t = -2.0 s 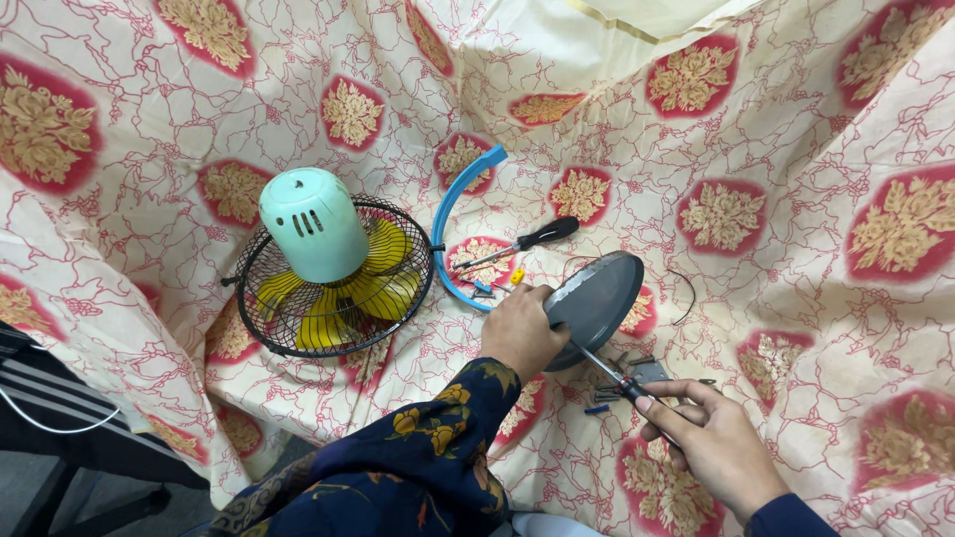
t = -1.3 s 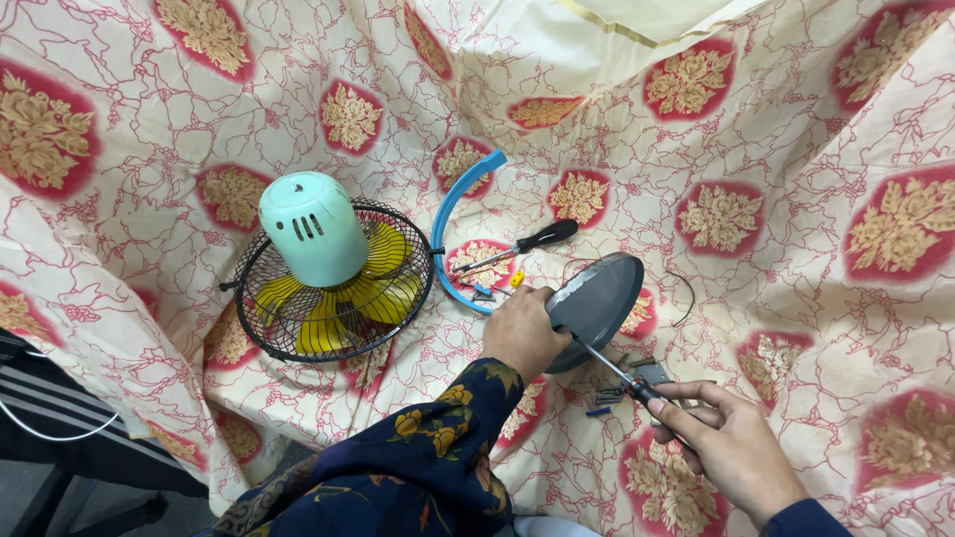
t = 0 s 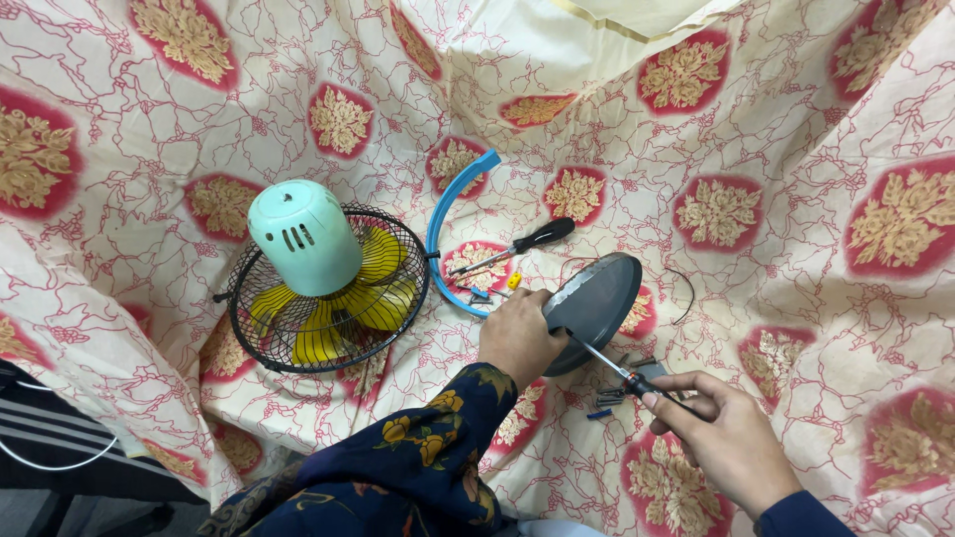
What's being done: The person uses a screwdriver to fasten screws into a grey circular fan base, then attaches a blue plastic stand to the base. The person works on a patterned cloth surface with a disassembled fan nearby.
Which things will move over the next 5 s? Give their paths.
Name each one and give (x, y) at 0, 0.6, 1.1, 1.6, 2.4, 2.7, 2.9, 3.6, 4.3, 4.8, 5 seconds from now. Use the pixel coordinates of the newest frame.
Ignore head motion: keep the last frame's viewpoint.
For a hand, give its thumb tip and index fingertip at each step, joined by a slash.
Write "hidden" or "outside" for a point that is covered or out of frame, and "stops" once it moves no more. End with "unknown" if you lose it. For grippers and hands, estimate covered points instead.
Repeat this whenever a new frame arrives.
right hand: (648, 399)/(652, 390) (661, 393)/(659, 395) (672, 391)/(667, 399) (669, 391)/(666, 401) (643, 415)/(664, 374) (669, 390)/(672, 391) (660, 391)/(677, 372) (659, 418)/(680, 369) (663, 415)/(680, 388) (645, 407)/(679, 375) (662, 396)/(675, 384)

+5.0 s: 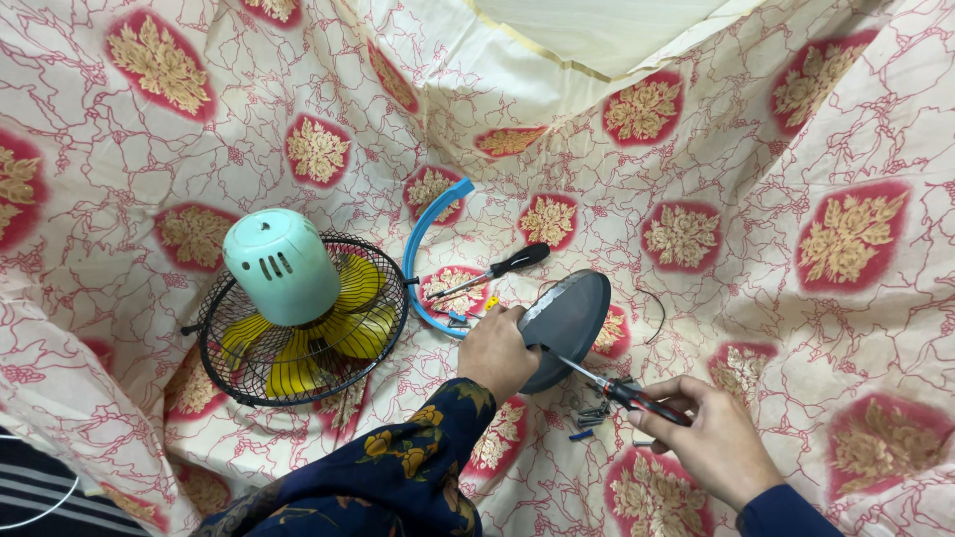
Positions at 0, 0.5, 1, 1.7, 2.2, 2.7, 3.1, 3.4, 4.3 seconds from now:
red and black screwdriver: (616, 391) (615, 391) (614, 395) (615, 398) (611, 402) (606, 401) (637, 412) (653, 420) (684, 405)
right hand: (634, 412)/(647, 400) (628, 425)/(644, 392) (625, 429)/(644, 382) (631, 421)/(641, 404) (623, 435)/(634, 400) (607, 431)/(621, 401) (669, 416)/(645, 430) (673, 427)/(652, 446) (692, 416)/(684, 433)

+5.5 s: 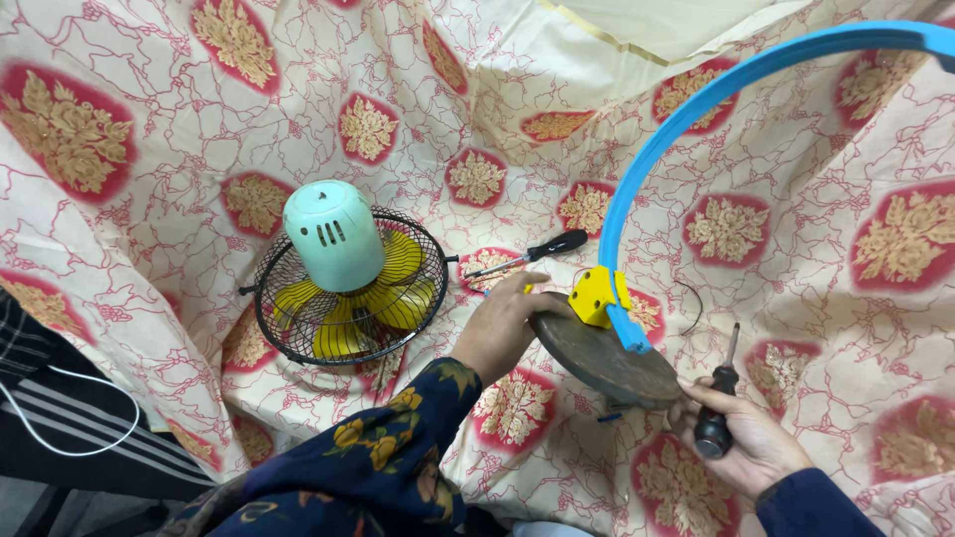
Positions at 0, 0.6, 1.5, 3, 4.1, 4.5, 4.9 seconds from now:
red and black screwdriver: (722, 388) (713, 368) (685, 329) (714, 392) (719, 376) (704, 400) (680, 392)
grey round fan base with blue stand: (604, 355) (604, 345) (600, 327) (599, 312) stops
bunch of loose screws: (613, 410) (613, 410) (613, 410) (613, 410) (633, 402) (633, 400) (642, 394)
left hand: (541, 322)/(566, 305) (542, 310)/(552, 302) (575, 316)/(552, 275) (612, 368)/(568, 287) (641, 420)/(638, 365) (627, 414)/(631, 381) (572, 345)/(567, 323)
right hand: (693, 384)/(704, 386) (668, 379)/(678, 374) (646, 354)/(658, 353) (708, 413)/(720, 404) (715, 389)/(710, 388) (689, 430)/(718, 416) (672, 408)/(683, 410)

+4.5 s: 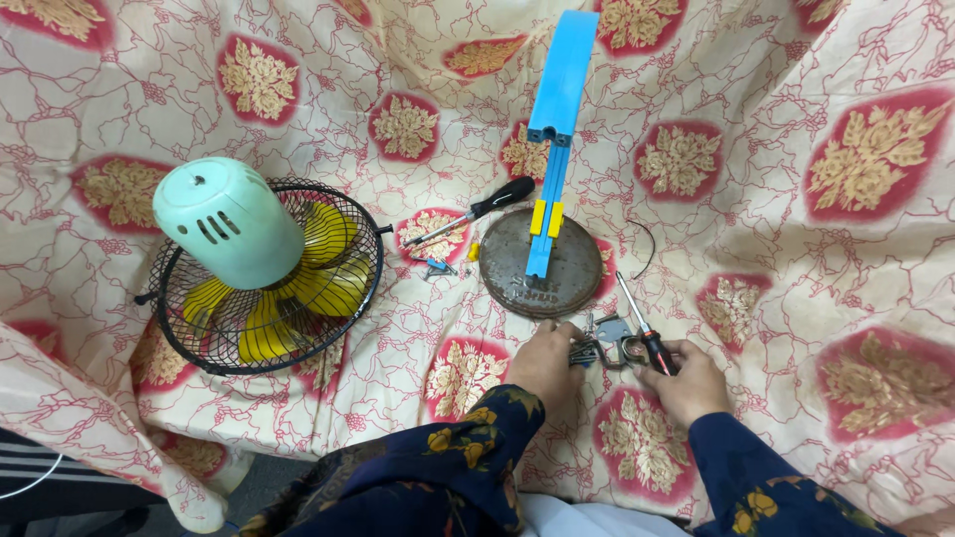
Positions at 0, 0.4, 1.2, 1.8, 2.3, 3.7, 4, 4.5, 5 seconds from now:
red and black screwdriver: (652, 343) (628, 344) (656, 332) (673, 340) (675, 341) (626, 347) (626, 347) (626, 347) hidden
mint green motor cover: (228, 222) (228, 222) (228, 222) (228, 222) (228, 222) (217, 205) (178, 183) (211, 198) (183, 194)
caged fan head with yellow blades: (269, 288) (269, 288) (269, 288) (269, 288) (269, 288) (272, 275) (258, 288) (268, 266) (271, 277)
black-handled screwdriver: (477, 210) (477, 210) (464, 202) (482, 200) (465, 194) (394, 191) stops
left hand: (577, 370)/(578, 335) (513, 308)/(506, 285) (457, 258)/(444, 235) (466, 236)/(458, 214) (463, 245)/(442, 222) (268, 220)/(121, 196) (225, 202)/(71, 170) (257, 221)/(113, 185) (210, 212)/(84, 171)
right hand: (639, 372)/(666, 353) (622, 356)/(632, 354) (668, 363)/(685, 339) (670, 361)/(707, 354) (675, 362)/(695, 363) (442, 334)/(446, 305) (470, 310)/(479, 286) (441, 313)/(444, 295) (283, 272)/(292, 252)

